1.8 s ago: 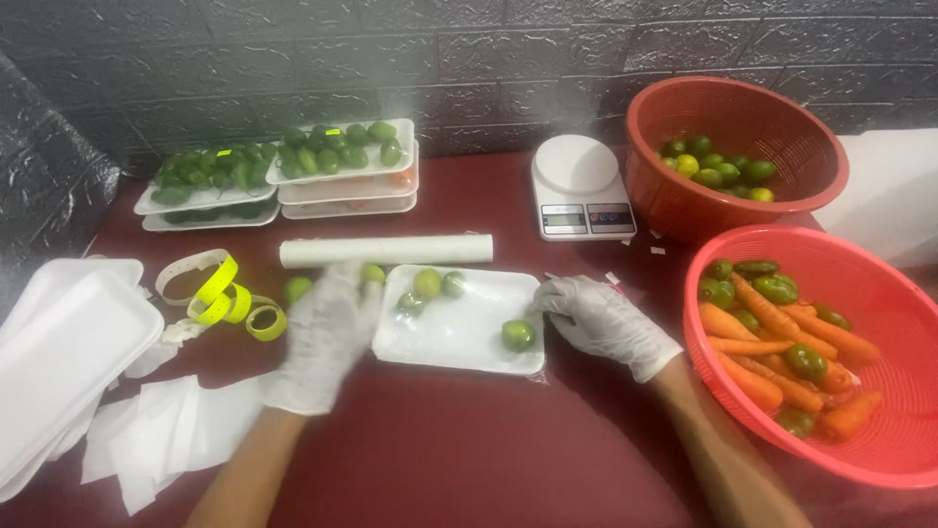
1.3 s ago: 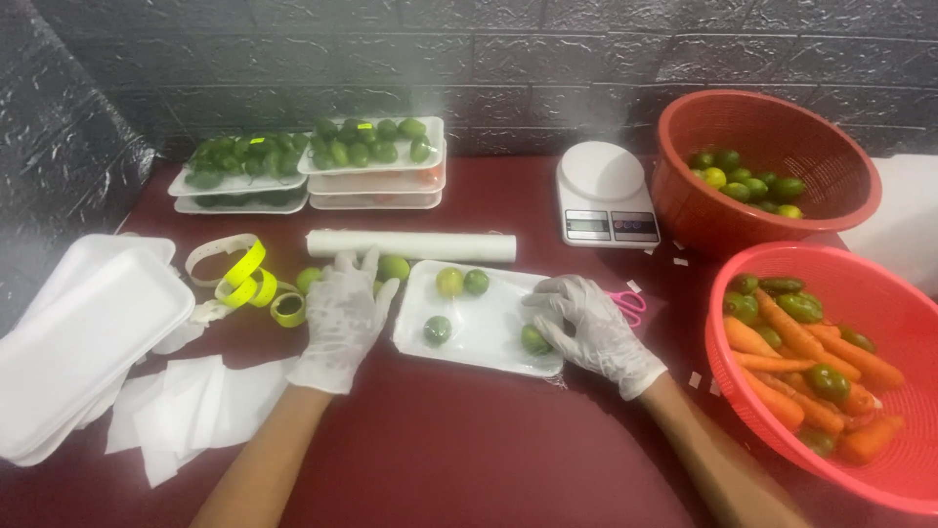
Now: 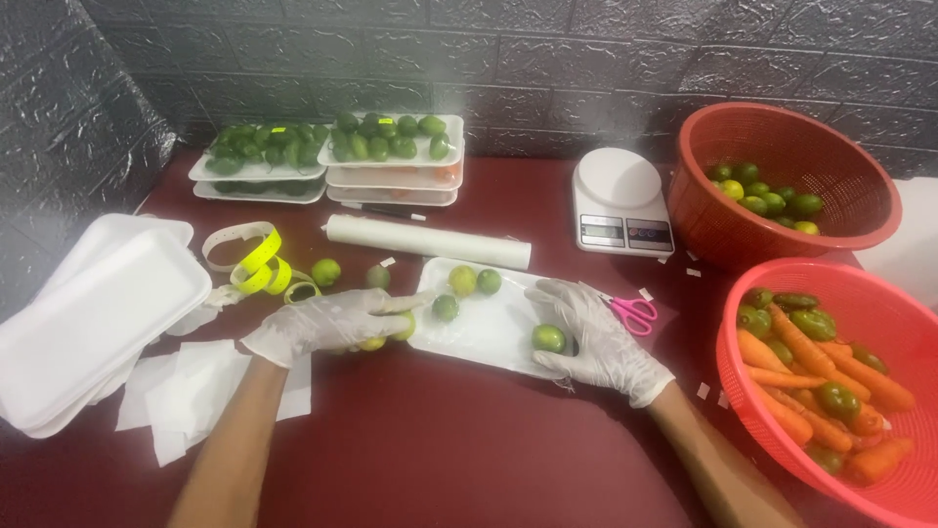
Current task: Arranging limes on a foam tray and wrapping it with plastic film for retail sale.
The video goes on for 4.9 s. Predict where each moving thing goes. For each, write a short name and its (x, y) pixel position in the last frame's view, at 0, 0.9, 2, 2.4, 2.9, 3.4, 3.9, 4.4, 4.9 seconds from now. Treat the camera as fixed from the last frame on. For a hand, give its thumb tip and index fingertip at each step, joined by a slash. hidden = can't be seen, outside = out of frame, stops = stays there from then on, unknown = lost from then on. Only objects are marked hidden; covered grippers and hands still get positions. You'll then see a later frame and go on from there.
green lime: hidden (440, 326) (431, 315) (432, 320) (433, 298) (434, 311) hidden hidden hidden
yellow-green lime: (402, 326) (386, 314) (407, 320) (416, 326) (400, 304) (395, 295) (390, 287) (385, 278) (385, 278)
green lime: (369, 342) (344, 339) (371, 348) (370, 339) (369, 328) (351, 312) (333, 296) stops
left hand: (423, 317)/(420, 324) (414, 294)/(416, 298) (446, 283)/(438, 301) (452, 301)/(446, 298) (431, 271)/(434, 275) (396, 249)/(382, 250) (452, 296)/(427, 299) (463, 304)/(435, 283) (457, 293)/(423, 266)
right hand: (531, 364)/(532, 293) (531, 382)/(529, 295) (527, 376)/(526, 297) (518, 381)/(518, 295) (517, 382)/(517, 293) (520, 381)/(520, 295) (518, 380)/(519, 296) (518, 381)/(519, 292) (523, 388)/(524, 282)

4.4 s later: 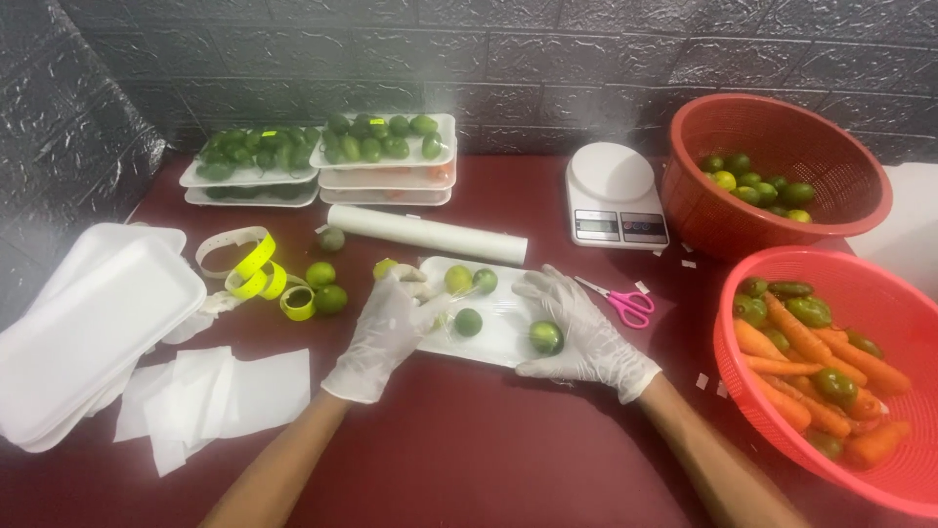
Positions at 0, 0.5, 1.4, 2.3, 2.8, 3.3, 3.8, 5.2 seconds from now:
yellow-green lime: (459, 279) (455, 275) (492, 287) (502, 313) stops
small green lime: (485, 280) (481, 276) (525, 299) stops
small green lime: (467, 323) (461, 318) (543, 316) hidden hidden hidden hidden hidden
yellow-green lime: (385, 270) (385, 270) (385, 270) (385, 270) (385, 270) (404, 276) (424, 301) (443, 326)
green lime: (319, 274) (319, 274) (319, 274) (319, 274) (329, 270) (337, 267) (330, 263) (330, 263)
left hand: (461, 304)/(433, 284) (455, 293)/(420, 267) (459, 298)/(435, 306) (454, 305)/(438, 308) (358, 301)/(341, 261) (402, 293)/(402, 258) (429, 320)/(427, 285) (463, 314)/(439, 290)
right hand: (518, 379)/(517, 290) (524, 386)/(521, 280) (523, 390)/(527, 267) (520, 378)/(503, 309) (520, 379)/(504, 303) stops

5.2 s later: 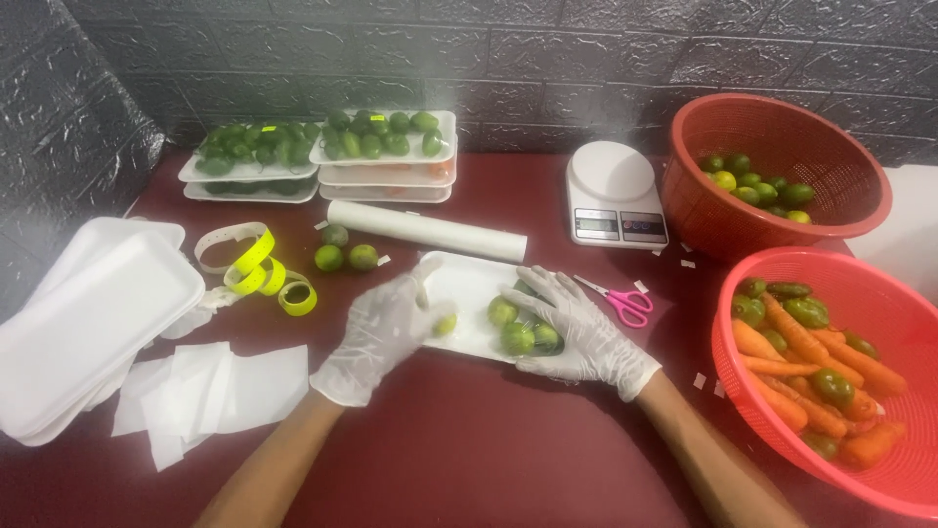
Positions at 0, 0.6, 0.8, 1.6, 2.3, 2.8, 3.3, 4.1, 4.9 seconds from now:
yellow-green lime: (443, 323) (440, 321) (438, 321) (473, 295) (480, 293) stops
green lime: (362, 257) (362, 257) (362, 257) (362, 257) (362, 257) (367, 254) (400, 272) (437, 297) (441, 295)
left hand: (463, 311)/(439, 286) (460, 285)/(456, 283) (457, 293)/(444, 278) (455, 291)/(449, 282) (369, 269)/(342, 256) (379, 281)/(362, 236) (403, 292)/(403, 252) (440, 296)/(426, 292) (459, 324)/(447, 325)

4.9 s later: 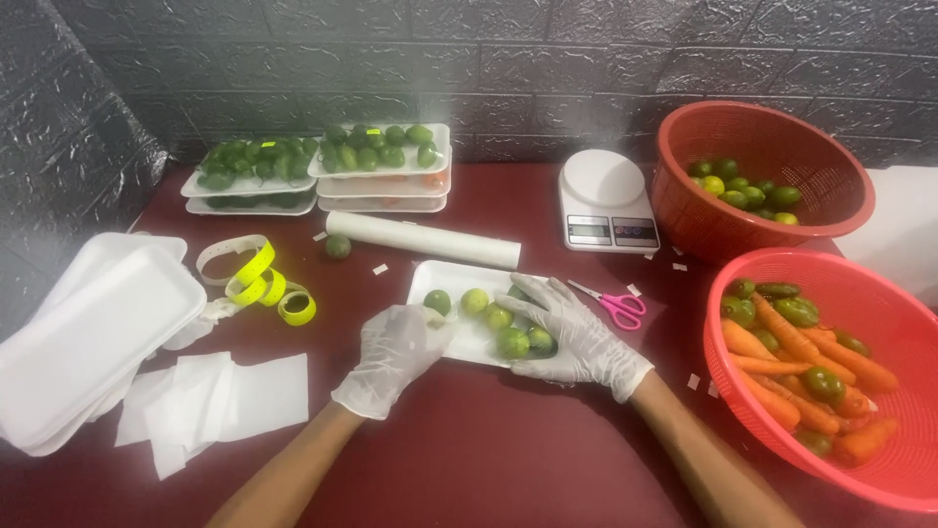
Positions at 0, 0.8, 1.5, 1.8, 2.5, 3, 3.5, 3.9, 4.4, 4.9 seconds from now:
yellow-green lime: (475, 302) (475, 302) (475, 302) (475, 302) (475, 302) (498, 290) stops
green lime: (437, 304) (429, 307) (415, 303) (408, 301) (451, 288) (473, 280) stops
dark green lime: (337, 246) (337, 246) (337, 246) (337, 246) (337, 246) (337, 246) (349, 257) (358, 265) (369, 274) (432, 302)
left hand: (455, 331)/(443, 333) (461, 316)/(450, 308) (439, 319)/(435, 329) (431, 324)/(419, 317) (430, 298)/(420, 291) (445, 298)/(444, 300) (370, 250)/(359, 248) (363, 268)/(339, 237) (389, 290)/(374, 267) (435, 308)/(428, 286)
right hand: (511, 377)/(495, 299) (511, 377)/(495, 299) (511, 376)/(496, 300) (510, 378)/(496, 298) (510, 376)/(495, 299) (508, 376)/(505, 276) (506, 375)/(502, 279) stops

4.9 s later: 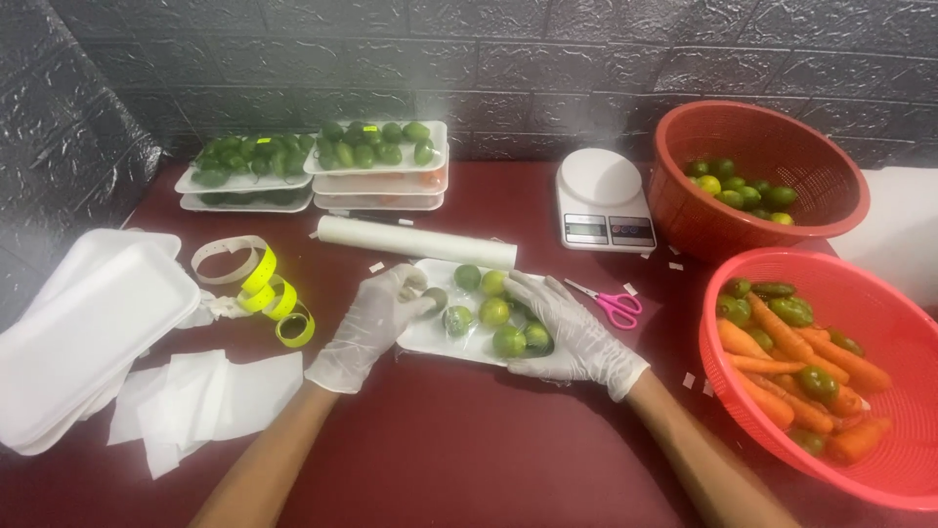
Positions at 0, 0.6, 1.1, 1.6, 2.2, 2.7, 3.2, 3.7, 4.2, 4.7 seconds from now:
white foam tray: (473, 312) (475, 312) (476, 312) (473, 312) (487, 309) (503, 309) (500, 309) (485, 312) stops
green lime: (536, 334) (536, 334) (536, 334) (536, 334) (550, 302) (557, 290) (557, 288) (509, 258) stops
yellow-green lime: (494, 311) (494, 311) (494, 311) (494, 311) (507, 299) (513, 291) (514, 289) (485, 282) stops
small green lime: hidden hidden hidden hidden (512, 275) (517, 268) (516, 267) (464, 266) stops
small green lime: hidden hidden hidden hidden (536, 281) (540, 273) (540, 272) (485, 255) stops
green lime: (509, 342) (509, 342) (509, 342) (509, 342) (533, 318) (544, 306) (543, 308) (516, 279) stops
yellow-green lime: (494, 283) (494, 283) (494, 283) (494, 283) (489, 277) (494, 273) (494, 273) (455, 284) stops
green lime: (457, 320) (457, 320) (457, 320) (457, 320) (491, 323) (505, 311) (511, 312) (505, 305) stops
green lime: (467, 277) (467, 277) (467, 277) (467, 277) (463, 281) (467, 281) (466, 282) (457, 297) (447, 313) (449, 311)
dark green lime: (432, 301) (459, 303) (464, 300) (464, 300) (471, 303) (485, 302) (483, 304) (477, 308) stops
left hand: (435, 307)/(428, 284) (459, 296)/(434, 281) (443, 301)/(429, 284) (416, 314)/(405, 290) (441, 341)/(428, 345) (451, 338)/(463, 292) (457, 319)/(472, 313) (458, 346)/(458, 334) (513, 389)/(500, 346) (503, 386)/(497, 343)
right hand: (503, 374)/(497, 276) (504, 376)/(501, 279) (506, 376)/(500, 278) (508, 377)/(499, 283) (547, 346)/(532, 269) (479, 380)/(488, 338) (487, 365)/(496, 348) (527, 364)/(524, 343) (516, 351)/(513, 342) (520, 357)/(514, 353)

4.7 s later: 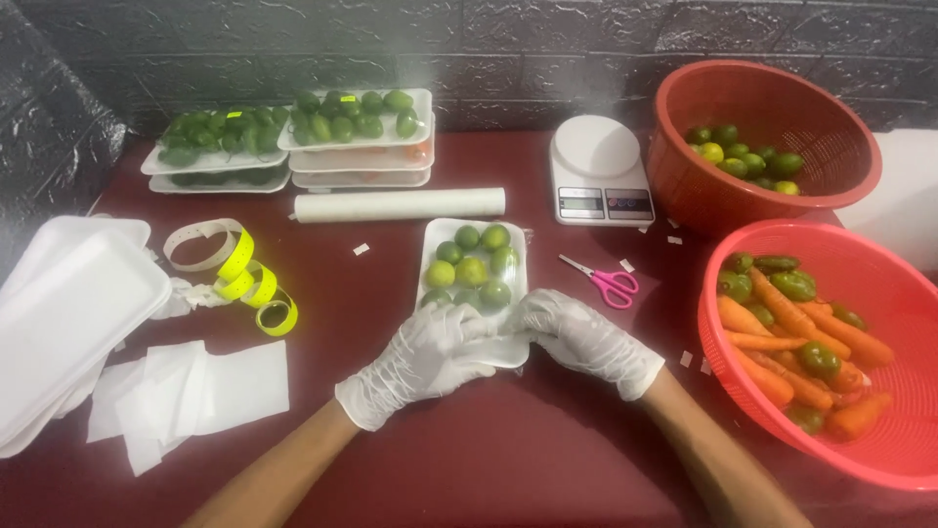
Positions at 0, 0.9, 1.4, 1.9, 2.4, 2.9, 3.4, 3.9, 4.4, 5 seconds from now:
white foam tray: (472, 293) (473, 279) (468, 269) (468, 272) (465, 273) (466, 273) (473, 266) stops
green lime: (495, 238) (500, 234) (498, 227) (500, 225) stops
yellow-green lime: (471, 271) (474, 266) (473, 252) (475, 251) stops
small green lime: (448, 252) (453, 248) (450, 236) stops
small green lime: (466, 238) (471, 234) (471, 222) stops
green lime: (504, 260) (507, 256) (506, 250) stops
yellow-green lime: (440, 273) (446, 269) (442, 258) stops
green lime: (494, 295) (498, 285) (494, 275) (494, 276) (493, 276) (495, 276) (499, 266) stops
green lime: (435, 299) (439, 298) (434, 285) (437, 284) (434, 284) (435, 285) (445, 277) stops
dark green lime: (466, 299) (469, 294) (464, 278) (466, 278) (464, 278) (464, 279) (472, 271) stops
left hand: (495, 373)/(488, 329) (478, 334)/(483, 337) (474, 330)/(470, 334) (490, 356)/(470, 347) (484, 344)/(463, 350) (481, 342)/(466, 346) (455, 344)/(458, 309) (470, 356)/(468, 312) (462, 352)/(451, 352) (465, 346)/(447, 347)
right hand: (512, 344)/(505, 340) (517, 348)/(518, 345) (516, 345)/(507, 334) (515, 345)/(512, 334) (503, 310)/(504, 253) (482, 350)/(491, 303) (502, 346)/(512, 330) (509, 318)/(497, 332) (500, 329)/(517, 331) (488, 339)/(503, 336)

